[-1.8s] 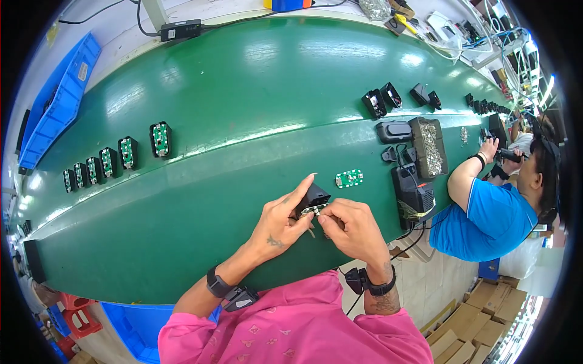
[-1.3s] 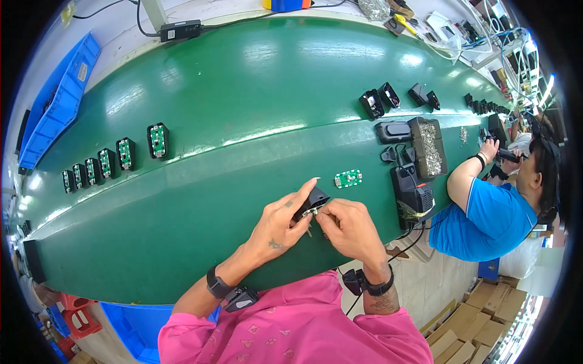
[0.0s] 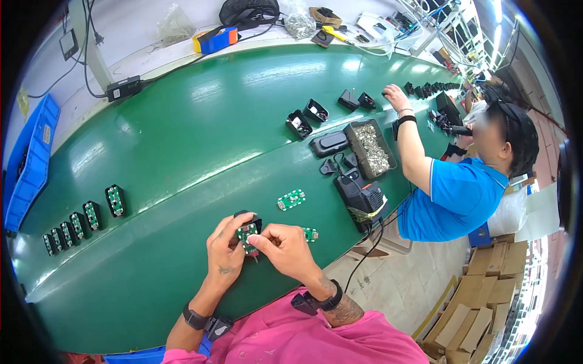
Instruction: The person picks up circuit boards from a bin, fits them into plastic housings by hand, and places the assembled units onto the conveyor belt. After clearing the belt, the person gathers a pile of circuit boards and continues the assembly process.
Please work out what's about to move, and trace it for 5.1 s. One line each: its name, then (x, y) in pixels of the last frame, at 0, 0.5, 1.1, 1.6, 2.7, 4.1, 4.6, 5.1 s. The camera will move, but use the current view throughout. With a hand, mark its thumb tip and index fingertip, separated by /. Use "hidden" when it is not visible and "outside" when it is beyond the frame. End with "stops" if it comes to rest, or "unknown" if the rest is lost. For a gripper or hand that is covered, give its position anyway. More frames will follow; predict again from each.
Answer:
black plastic housing: (248, 224) (255, 222) (246, 225) (246, 226) (125, 192) stops
green circuit board: (249, 238) (256, 227) (247, 227) (246, 228) (124, 190) stops
black plastic housing: (299, 125) (299, 125) (299, 125) (299, 125) (299, 125) (247, 256) (259, 256) (263, 252)
green circuit board: (310, 235) (310, 235) (310, 235) (310, 235) (310, 235) (302, 230) (324, 232) (270, 258)
left hand: (247, 239)/(252, 216) (250, 233)/(252, 205) (241, 221)/(246, 208) (238, 224)/(241, 209) (170, 268)/(179, 264) (254, 269)/(261, 267) (261, 254)/(267, 255) (266, 263)/(271, 250)
right hand: (253, 238)/(257, 242) (263, 226)/(272, 235) (255, 228)/(252, 200) (251, 224)/(248, 205) (195, 148)/(203, 133) (302, 237)/(297, 221) (323, 232)/(323, 219) (278, 250)/(279, 243)

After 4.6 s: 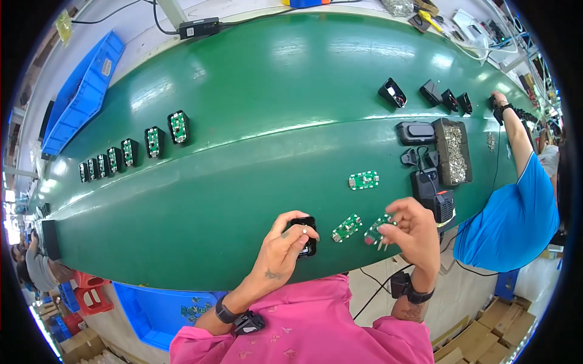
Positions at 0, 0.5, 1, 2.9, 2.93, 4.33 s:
green circuit board: (380, 229) (315, 240) (315, 235) (319, 238) (317, 239) (300, 232)
left hand: (307, 236)/(313, 238) (308, 245)/(319, 233) (311, 246)/(309, 207) (308, 253)/(310, 215) (307, 255)/(311, 216) (294, 226)/(299, 210)
right hand: (380, 231)/(386, 216) (326, 236)/(331, 228) (329, 237)/(334, 230) (330, 235)/(330, 236) (332, 234)/(332, 235) (309, 231)/(314, 209)

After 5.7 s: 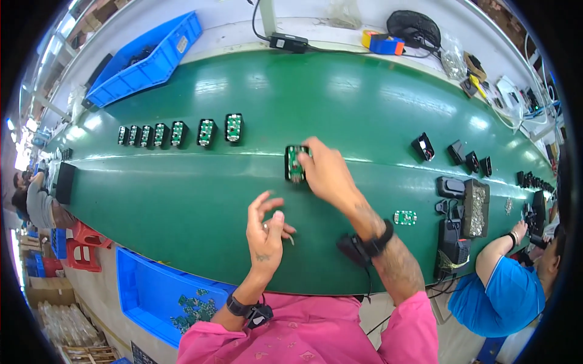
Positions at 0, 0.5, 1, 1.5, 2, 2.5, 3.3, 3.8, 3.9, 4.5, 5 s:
black plastic housing: (296, 164) (260, 129) stops
green circuit board: (296, 162) (260, 128) stops
black plastic housing: (423, 147) (423, 147) (377, 184) (372, 245) (364, 234) (377, 244) (373, 239) (381, 239) (383, 236) (395, 232) (390, 229)
green circuit board: (381, 256) (381, 256) (381, 256) (381, 256) (373, 295) (359, 268) (345, 257) (348, 260) (349, 259) (351, 267) (353, 262)
left hand: (280, 212)/(274, 195) (277, 242)/(279, 232) (340, 254)/(334, 225) (336, 283)/(339, 275) (342, 268)/(341, 267) (353, 273)/(352, 269) (342, 268)/(348, 235) (344, 267)/(354, 240) (343, 266)/(353, 239) (344, 270)/(366, 249) (344, 267)/(369, 244)
right hand: (303, 156)/(307, 150) (332, 128)/(343, 113) (373, 210)/(381, 196) (340, 288)/(349, 278) (374, 300)/(377, 289) (361, 277)/(365, 271) (357, 271)/(357, 260) (350, 270)/(347, 265) (354, 269)/(352, 266) (358, 275)/(361, 275) (357, 273)/(359, 270)

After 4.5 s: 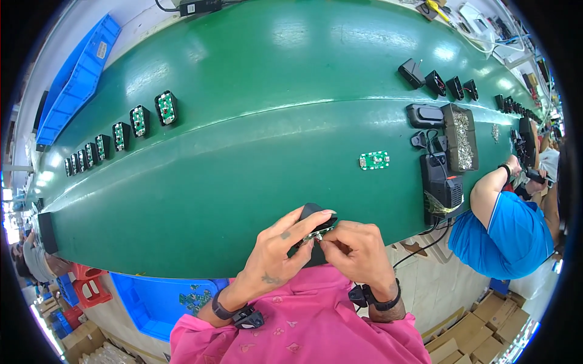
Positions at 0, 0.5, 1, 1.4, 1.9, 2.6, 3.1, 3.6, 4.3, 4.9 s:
black plastic housing: (316, 219) (312, 215) (316, 218) (315, 218) (310, 209) (313, 216) (314, 210) (309, 210) (306, 212) (260, 197)
green circuit board: (317, 234) (317, 227) (318, 233) (322, 230) (312, 224) (320, 230) (316, 227) (310, 219) (306, 215) (262, 197)
left hand: (307, 242)/(325, 212) (307, 237)/(328, 206) (310, 241)/(330, 210) (310, 242)/(329, 212) (306, 229)/(312, 194) (306, 233)/(305, 203) (299, 222)/(306, 194) (302, 221)/(308, 195) (300, 210)/(304, 193) (262, 189)/(258, 169)
right hand: (326, 243)/(329, 242) (324, 241)/(326, 237) (328, 242)/(332, 242) (328, 241)/(330, 240) (329, 226)/(332, 221) (317, 230)/(319, 240) (322, 226)/(325, 232) (318, 218)/(328, 229) (313, 212)/(317, 194) (276, 190)/(276, 171)

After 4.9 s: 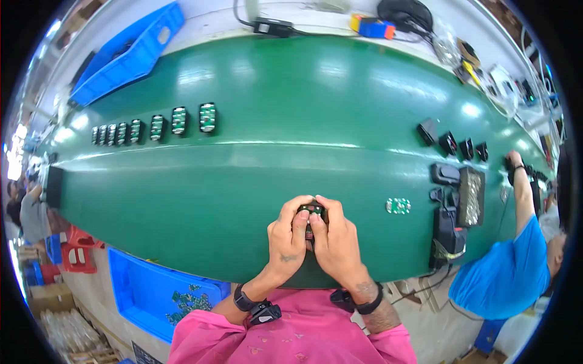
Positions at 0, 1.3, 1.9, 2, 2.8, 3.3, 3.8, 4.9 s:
black plastic housing: (312, 218) (232, 120) stops
green circuit board: (312, 219) (231, 119) stops
black plastic housing: (428, 132) (336, 202) (335, 235) (336, 238) (349, 259) (349, 255) (356, 244) (363, 242)
green circuit board: (398, 206) (398, 206) (365, 272) (363, 277) (362, 244) (354, 245) (352, 248) (359, 250)
left hand: (305, 213)/(305, 195) (322, 232)/(303, 195) (329, 235)/(336, 219) (333, 238)/(341, 223) (348, 246)/(350, 250) (345, 248)/(352, 232) (345, 254)/(354, 226) (347, 255)/(353, 222)
right hand: (315, 216)/(319, 200) (344, 215)/(351, 209) (359, 292)/(369, 272) (366, 291)/(369, 279) (360, 259)/(365, 245) (358, 260)/(361, 248) (362, 265)/(363, 251) (365, 259)/(362, 257)

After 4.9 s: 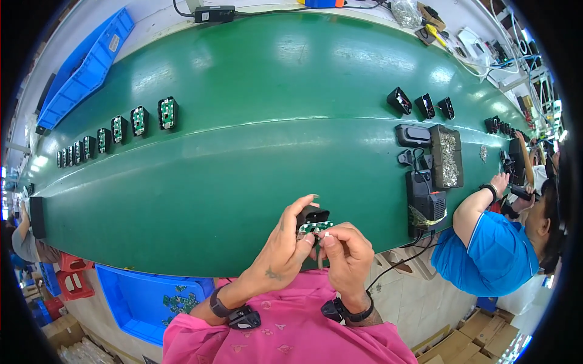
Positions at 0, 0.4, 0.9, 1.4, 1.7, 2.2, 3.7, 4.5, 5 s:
black plastic housing: (313, 218) (313, 223) (318, 225) (312, 220) (299, 211) (310, 216) (308, 200) (289, 181) (291, 186)
green circuit board: (315, 227) (315, 235) (318, 236) (316, 232) (306, 219) (319, 227) (306, 201) (288, 183) (288, 190)
left hand: (306, 235)/(307, 197) (305, 243)/(309, 201) (307, 243)/(318, 203) (308, 244)/(316, 205) (300, 230)/(296, 192) (307, 239)/(311, 203) (295, 197)/(297, 182) (276, 192)/(274, 169) (279, 192)/(276, 173)
right hand: (324, 237)/(321, 236) (324, 245)/(327, 245) (328, 247)/(329, 245) (321, 238)/(325, 240) (324, 224)/(326, 225) (328, 230)/(325, 233) (311, 199)/(312, 179) (297, 179)/(297, 162) (296, 189)/(298, 168)

